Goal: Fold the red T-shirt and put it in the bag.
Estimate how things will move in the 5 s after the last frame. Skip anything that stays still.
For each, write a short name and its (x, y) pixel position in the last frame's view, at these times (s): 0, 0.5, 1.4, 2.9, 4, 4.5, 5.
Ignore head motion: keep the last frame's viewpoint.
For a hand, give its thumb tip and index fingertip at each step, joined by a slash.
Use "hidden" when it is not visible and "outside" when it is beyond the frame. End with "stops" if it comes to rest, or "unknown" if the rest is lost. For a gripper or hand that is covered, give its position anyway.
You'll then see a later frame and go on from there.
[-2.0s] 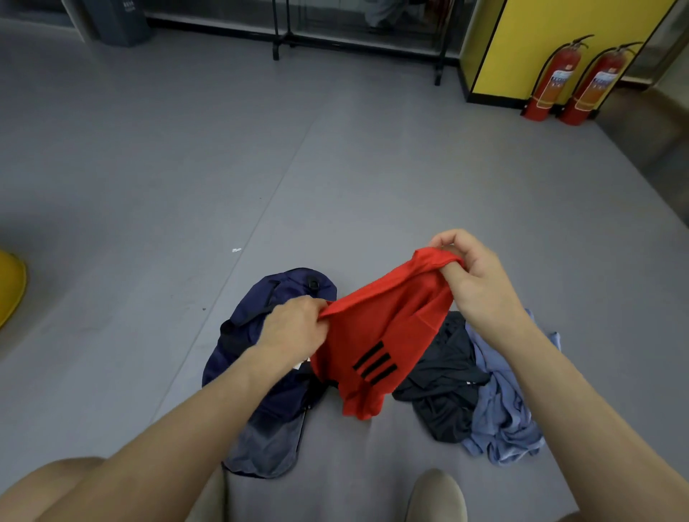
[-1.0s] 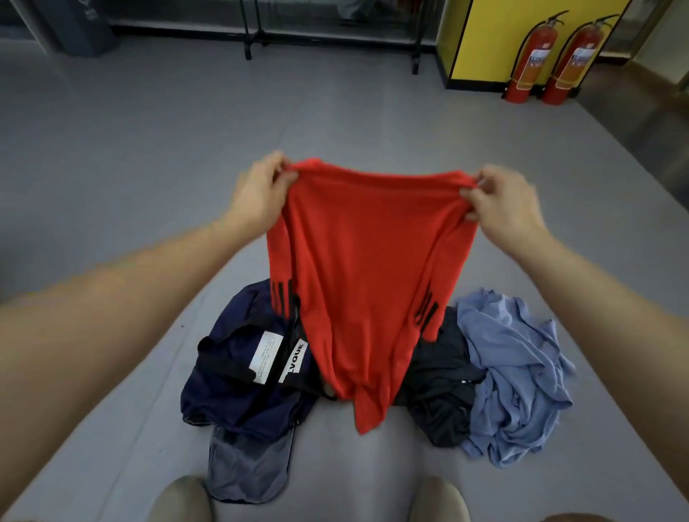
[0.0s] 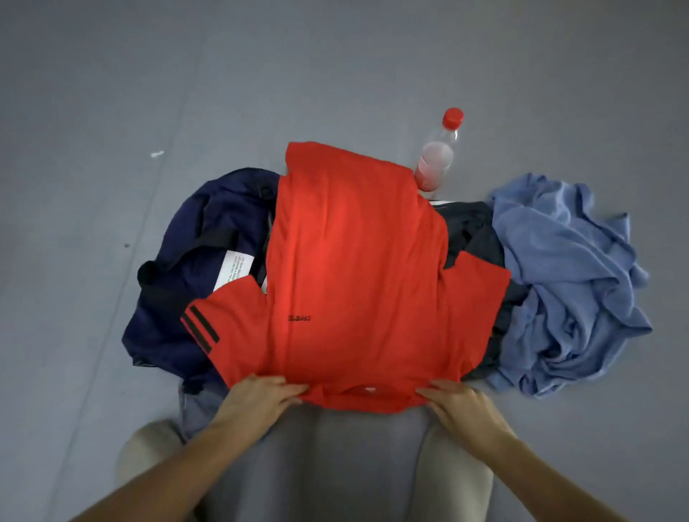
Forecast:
red T-shirt: (353, 282) (356, 293) (335, 287) (333, 287) (328, 287) (325, 289) (308, 286)
left hand: (298, 400)/(307, 398) (296, 380)/(304, 341) (260, 389)/(256, 333) (350, 313)/(356, 311) (352, 337)/(353, 309) (201, 318)/(207, 291) (223, 331)/(196, 304)
right hand: (432, 414)/(420, 398) (398, 390)/(398, 362) (366, 410)/(374, 365) (386, 343)/(386, 323) (384, 342)/(392, 300) (337, 335)/(338, 292) (215, 308)/(223, 294)

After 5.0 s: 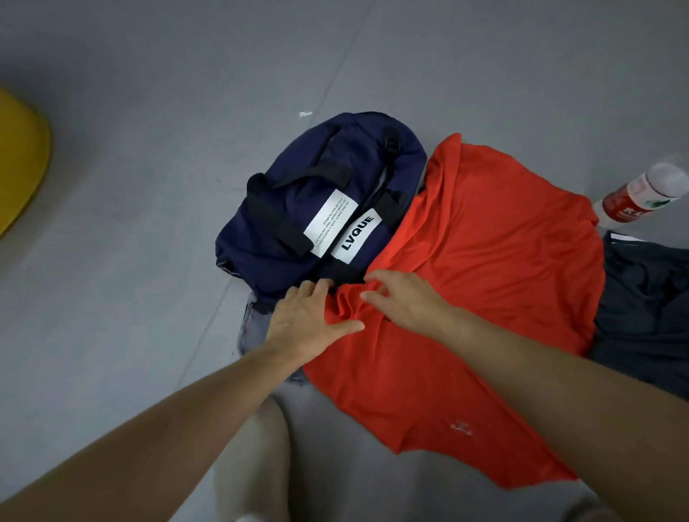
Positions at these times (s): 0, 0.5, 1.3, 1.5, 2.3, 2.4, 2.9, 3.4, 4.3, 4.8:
left hand: (361, 324)/(330, 283) (351, 338)/(341, 334) (389, 396)/(412, 351) (397, 419)/(415, 367) (359, 459)/(397, 405) (355, 458)/(394, 405) (349, 448)/(386, 408) (354, 441)/(379, 418) (394, 403)/(411, 356) (369, 387)/(401, 348)
right hand: (361, 297)/(364, 282) (349, 297)/(351, 285) (498, 460)/(485, 398) outside/(514, 452) (522, 435)/(520, 431) (538, 437)/(529, 436) (510, 514)/(495, 443) (530, 491)/(513, 477) (512, 441)/(516, 385) (549, 432)/(529, 406)

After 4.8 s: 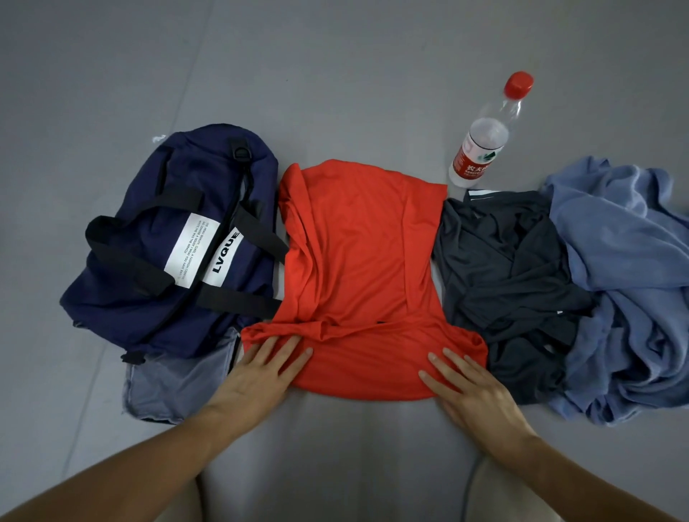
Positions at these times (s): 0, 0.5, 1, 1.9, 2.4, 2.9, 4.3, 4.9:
red T-shirt: (361, 285) (354, 359) (353, 305) (363, 318) (357, 378) (361, 346) (367, 305) (366, 296)
left hand: (274, 402)/(300, 353) (274, 499)/(293, 473) (275, 316)/(301, 292) (268, 413)/(290, 366) (282, 420)/(278, 427) (312, 381)/(323, 346) (342, 385)/(355, 357) (345, 367)/(348, 331)
right hand: (443, 393)/(426, 374) (443, 479)/(439, 475) (419, 307)/(415, 279) (436, 393)/(420, 367) (432, 411)/(420, 407) (399, 371)/(393, 332) (374, 420)/(363, 369) (386, 380)/(373, 357)

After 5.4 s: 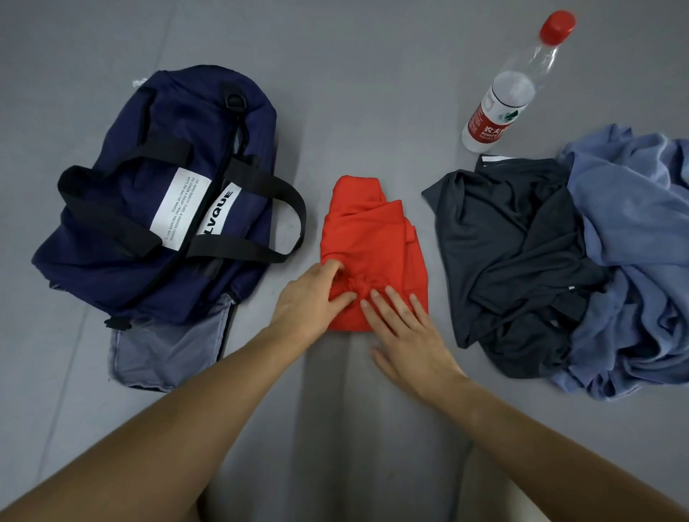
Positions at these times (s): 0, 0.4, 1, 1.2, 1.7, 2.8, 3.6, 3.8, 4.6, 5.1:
red T-shirt: (372, 258) (370, 255) (359, 263) (363, 261) (356, 262) (319, 258) (245, 217) (241, 227) (195, 219) (164, 213)
navy duffel bag: (167, 199) (167, 199) (167, 199) (167, 199) (167, 199) (167, 199) (167, 199) (174, 202) (181, 186) (176, 178)
left hand: (355, 292)/(343, 271) (341, 325)/(357, 288) (356, 284)/(347, 273) (355, 284)/(353, 263) (347, 306)/(343, 268) (321, 211)/(296, 210) (187, 220)/(170, 200) (179, 250)/(153, 215) (45, 195)/(43, 187) (18, 188)/(12, 185)
right hand: (373, 347)/(369, 301) (379, 331)/(375, 292) (384, 308)/(380, 272) (375, 329)/(372, 281) (381, 300)/(381, 270) (305, 269)/(329, 201) (223, 195)/(249, 146) (221, 203)/(254, 153) (167, 186)/(206, 144) (127, 220)/(160, 201)

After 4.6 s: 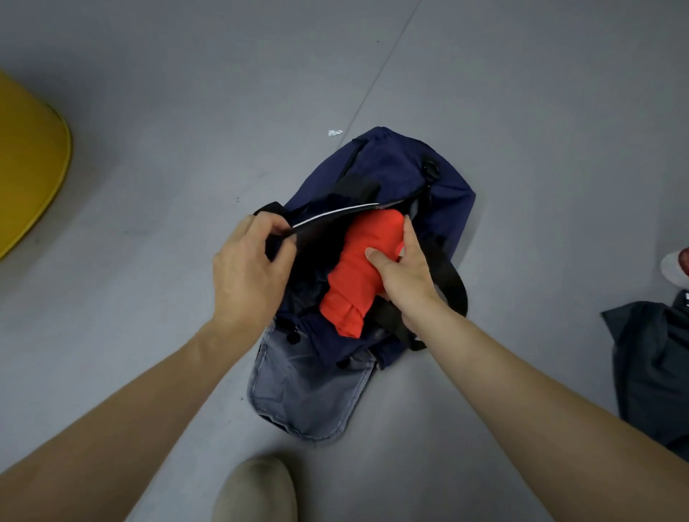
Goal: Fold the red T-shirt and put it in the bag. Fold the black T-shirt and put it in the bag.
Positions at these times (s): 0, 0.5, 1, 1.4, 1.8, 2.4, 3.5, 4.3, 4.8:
red T-shirt: (357, 269) (320, 250) (321, 252) (306, 261) (305, 268) (303, 263) stops
navy duffel bag: (366, 242) (358, 231) (359, 232) (356, 233) (359, 234) (331, 240) (313, 240) stops
black T-shirt: outside outside outside outside outside outside (666, 485) hidden hidden
dark grey garment with white stripes: (655, 371) (655, 371) (655, 371) (655, 371) (655, 371) (655, 371) (641, 351) hidden outside
left hand: (286, 238)/(288, 231) (271, 228)/(269, 225) (270, 236)/(270, 231) (262, 234)/(263, 231) (261, 245)/(258, 241) (421, 305)/(399, 242) outside unknown
right hand: (366, 245)/(406, 213) (306, 257)/(331, 244) (304, 257)/(339, 223) (295, 270)/(308, 233) (299, 290)/(315, 239) (441, 342)/(442, 272) outside unknown

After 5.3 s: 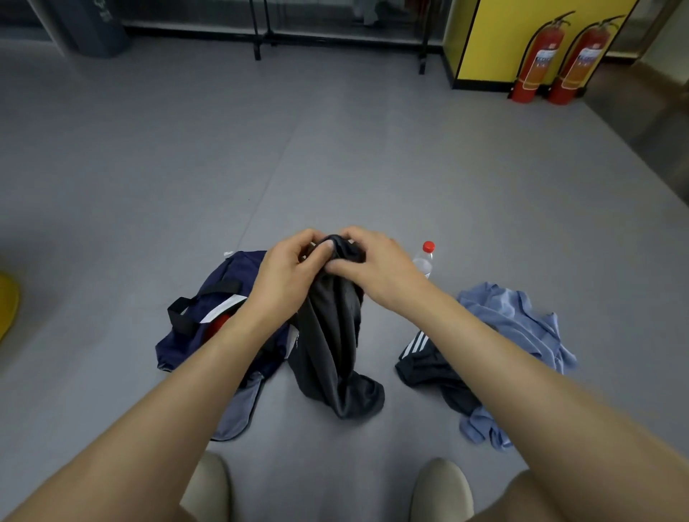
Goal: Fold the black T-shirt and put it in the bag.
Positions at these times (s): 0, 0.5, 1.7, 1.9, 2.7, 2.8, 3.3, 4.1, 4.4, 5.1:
black T-shirt: (332, 328) (311, 318) (296, 311) (294, 320) (294, 346) (295, 339) (292, 347) (317, 326) (314, 342) (305, 336)
left hand: (331, 240)/(334, 254) (316, 239)/(316, 239) (253, 255)/(255, 266) (283, 251)/(297, 252) (311, 261)/(317, 257) (315, 260)/(306, 260) (317, 269)/(312, 270) (303, 255)/(308, 263) (315, 252)/(321, 256) (243, 271)/(267, 259)
right hand: (323, 264)/(330, 251) (350, 236)/(335, 236) (432, 240)/(413, 237) (347, 292)/(351, 248) (304, 276)/(306, 255) (328, 259)/(331, 261) (309, 280)/(307, 262) (355, 255)/(350, 218) (351, 295)/(356, 300) (398, 262)/(382, 248)

